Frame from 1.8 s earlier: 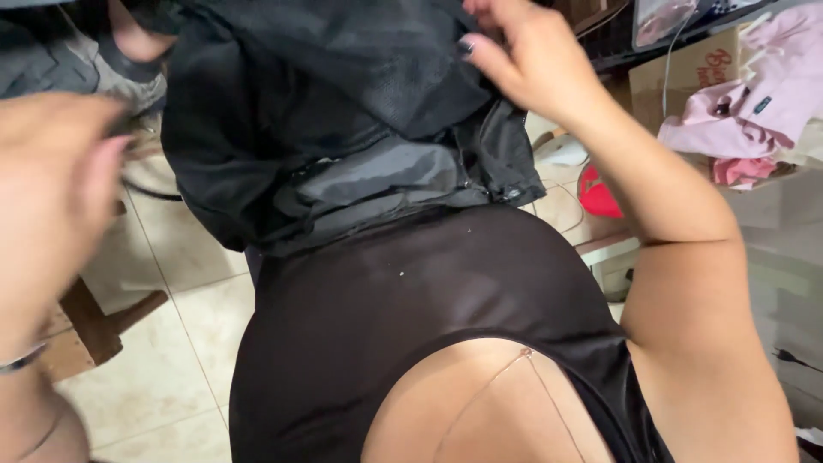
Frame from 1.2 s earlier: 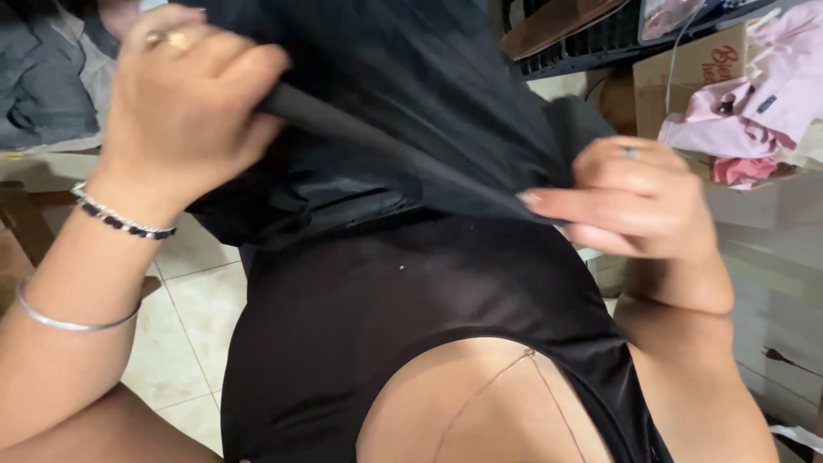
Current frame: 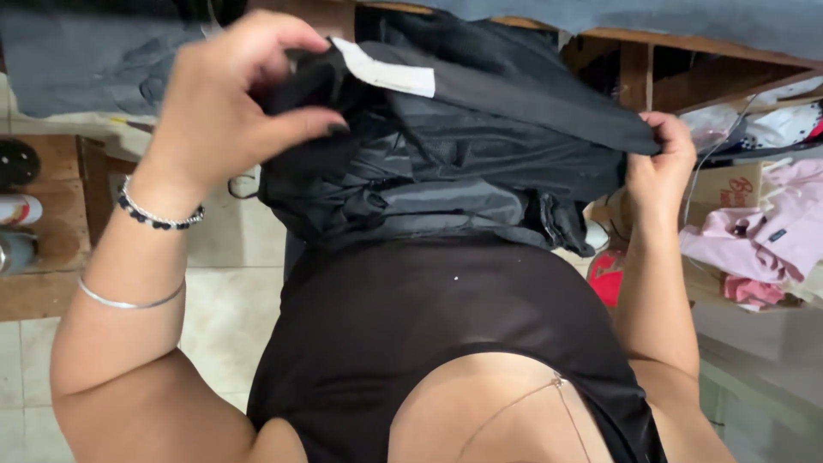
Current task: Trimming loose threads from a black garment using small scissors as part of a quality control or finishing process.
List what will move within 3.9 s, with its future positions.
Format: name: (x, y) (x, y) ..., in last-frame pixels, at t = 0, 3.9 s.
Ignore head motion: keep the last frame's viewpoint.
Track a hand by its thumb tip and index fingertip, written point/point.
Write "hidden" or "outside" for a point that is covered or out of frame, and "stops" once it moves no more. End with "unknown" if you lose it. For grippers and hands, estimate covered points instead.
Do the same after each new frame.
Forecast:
black zippered jacket: (444, 135) (407, 152)
left hand: (339, 121)/(321, 49) (388, 266)/(408, 236)
right hand: (636, 139)/(635, 122) (450, 94)/(457, 47)

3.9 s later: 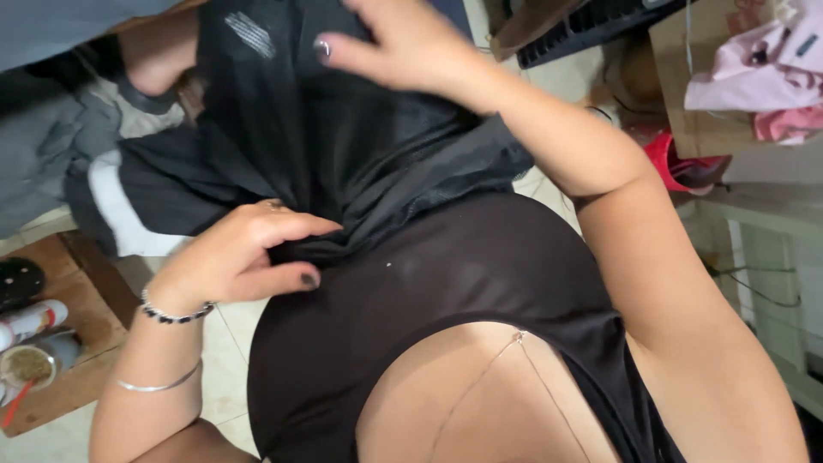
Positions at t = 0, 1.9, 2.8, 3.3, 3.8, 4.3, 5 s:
black zippered jacket: (321, 135) (323, 117) (337, 128) (341, 112) (344, 119) (336, 132) (334, 140)
red thread: hidden hidden hidden hidden (505, 140) (562, 147) (522, 165)
left hand: (322, 272)/(337, 230) (172, 185)/(143, 146) unknown
right hand: (316, 61)/(294, 5) (520, 120)/(502, 111) (514, 116)/(525, 101) (503, 156)/(529, 118) (674, 109)/(645, 131) (594, 149)/(595, 152) (545, 159)/(548, 151)

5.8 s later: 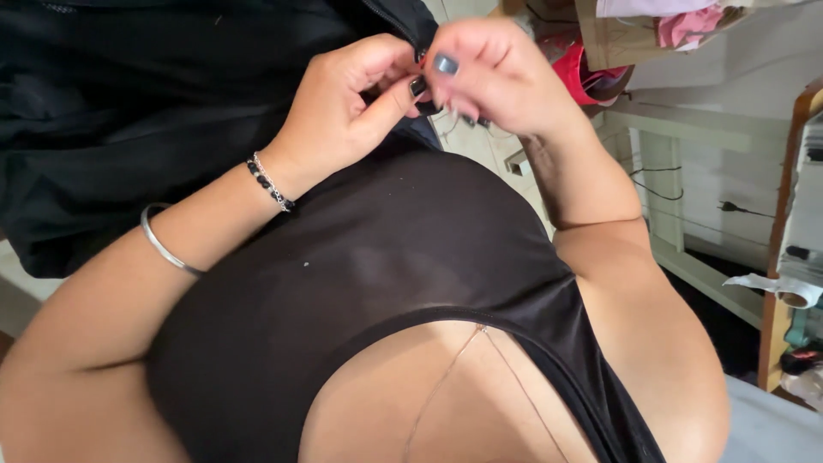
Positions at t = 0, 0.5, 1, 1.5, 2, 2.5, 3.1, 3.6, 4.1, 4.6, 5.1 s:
black zippered jacket: (174, 96) (164, 101) (159, 104) (156, 105) (159, 101) (161, 74) (138, 61) (135, 92) (120, 77) (147, 106) (161, 111)
blue-handled thread snips: hidden hidden hidden hidden hidden hidden hidden hidden hidden (457, 33) (438, 71)
red thread: (423, 64) (421, 74) (419, 85) hidden hidden hidden hidden hidden hidden hidden hidden
left hand: (418, 84)/(419, 80) (439, 123)/(408, 55) (434, 97)/(400, 46) (411, 60)/(382, 32) (391, 74)/(371, 87) (390, 87)/(401, 65) (361, 50)/(360, 46) (361, 53)/(362, 54) (377, 79)/(371, 60) (372, 81)/(377, 73) (378, 95)/(380, 83)
right hand: (428, 63)/(434, 95) (426, 81)/(443, 98) (415, 159)/(435, 171) (466, 50)/(426, 90) outside (452, 58)/outside (406, 3)/(397, 17) outside outside (447, 48)/(445, 34) (428, 81)/(445, 68)

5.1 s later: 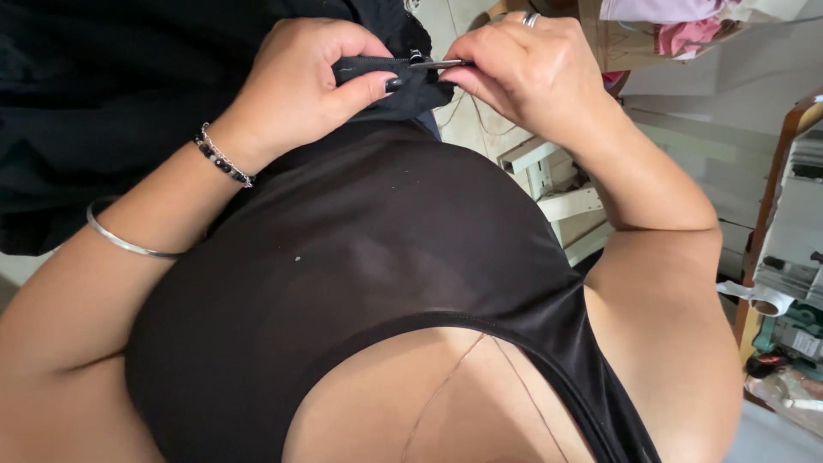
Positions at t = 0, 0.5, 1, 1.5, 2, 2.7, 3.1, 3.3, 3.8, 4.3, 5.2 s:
black zippered jacket: (154, 84) (158, 87) (160, 86) (161, 88) (168, 90) (171, 95) (169, 92) (165, 89) (128, 39) (124, 44) (151, 57)
blue-handled thread snips: (453, 63) (445, 73) (441, 76) (442, 81) (436, 99) (468, 86) (489, 77) (500, 72) (501, 54) (430, 124) (501, 20)
left hand: (388, 83)/(391, 70) (390, 89)/(394, 75) (392, 94)/(396, 80) (387, 94)/(397, 83) (390, 98)/(399, 89) (391, 101)/(399, 90) (390, 101)/(398, 88) (396, 99)/(402, 84) (390, 21)/(363, 65) (373, 13)/(334, 28) (395, 71)/(368, 53)
right hand: (442, 72)/(461, 60) (438, 69)/(462, 60) (440, 84)/(449, 74) (439, 89)/(436, 85) (444, 90)/(439, 119) (436, 98)/(448, 110) (437, 100)/(446, 109) (454, 110)/(455, 76) (472, 21)/(479, 10) (419, 82)/(401, 71) (437, 25)/(453, 12)

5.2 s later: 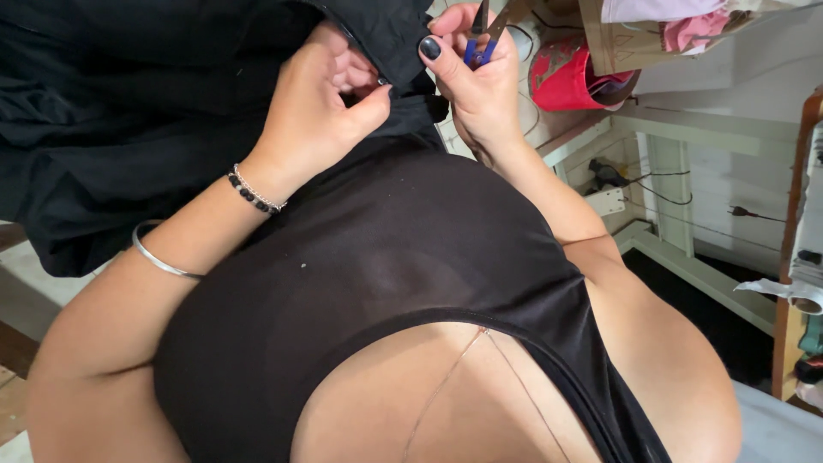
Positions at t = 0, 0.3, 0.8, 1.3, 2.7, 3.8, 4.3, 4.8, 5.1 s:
black zippered jacket: (174, 96) (179, 97) (176, 96) (181, 94) (186, 95) (191, 88) (193, 87) (196, 90) (204, 89)
blue-handled thread snips: (484, 36) (481, 35) (476, 39) (474, 36) (446, 94) (449, 93) (449, 82) (455, 85) (462, 93)
left hand: (390, 90)/(363, 76) (397, 94)/(387, 62) (399, 98)/(384, 67) (397, 83)/(399, 72) (395, 81)/(395, 83) (405, 88)/(403, 89) (393, 86)/(379, 108) (406, 90)/(388, 107) (406, 90)/(362, 126)
right hand: (424, 46)/(438, 33) (424, 41)/(438, 29) (424, 41)/(436, 31) (429, 35)/(442, 22) (417, 80)/(414, 67) (426, 84)/(418, 74) (419, 77)/(422, 78) (424, 76)/(424, 79) (423, 86)/(427, 89)

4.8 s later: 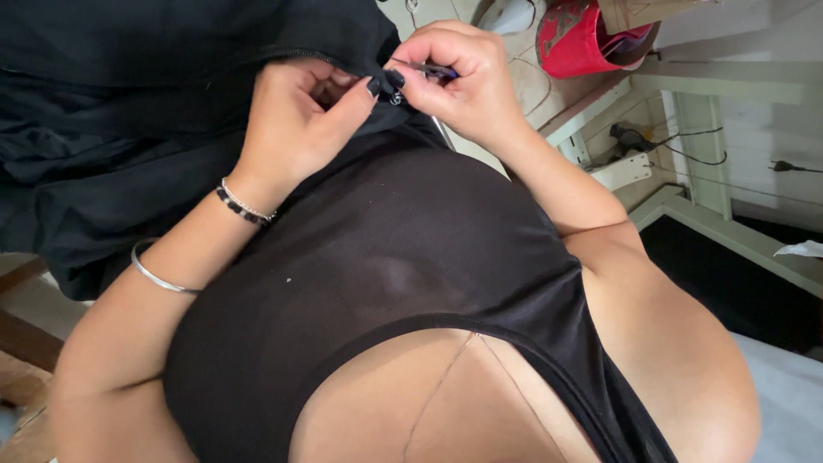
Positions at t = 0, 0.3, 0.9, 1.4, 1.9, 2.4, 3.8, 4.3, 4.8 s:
black zippered jacket: (161, 109) (166, 108) (185, 107) (193, 114) (196, 111) (197, 111) (187, 109) (192, 107) (205, 108)
blue-handled thread snips: (431, 69) (439, 78) (430, 104) (424, 101) (424, 103) (423, 105) (436, 82) (458, 80) (431, 112)
left hand: (379, 81)/(363, 101) (378, 82)/(337, 126) (384, 73)/(341, 120) (390, 80)/(360, 125) (394, 83)/(373, 126) (395, 85)/(375, 124) (397, 96)/(390, 107) (389, 83)/(343, 129) (399, 85)/(345, 131)
right hand: (397, 64)/(397, 68) (395, 75)/(401, 78) (448, 104)/(436, 131) (436, 108)/(433, 128) (432, 106)/(427, 137) (428, 107)/(436, 142) (408, 89)/(412, 80) (435, 91)/(435, 82) (441, 125)/(436, 143)

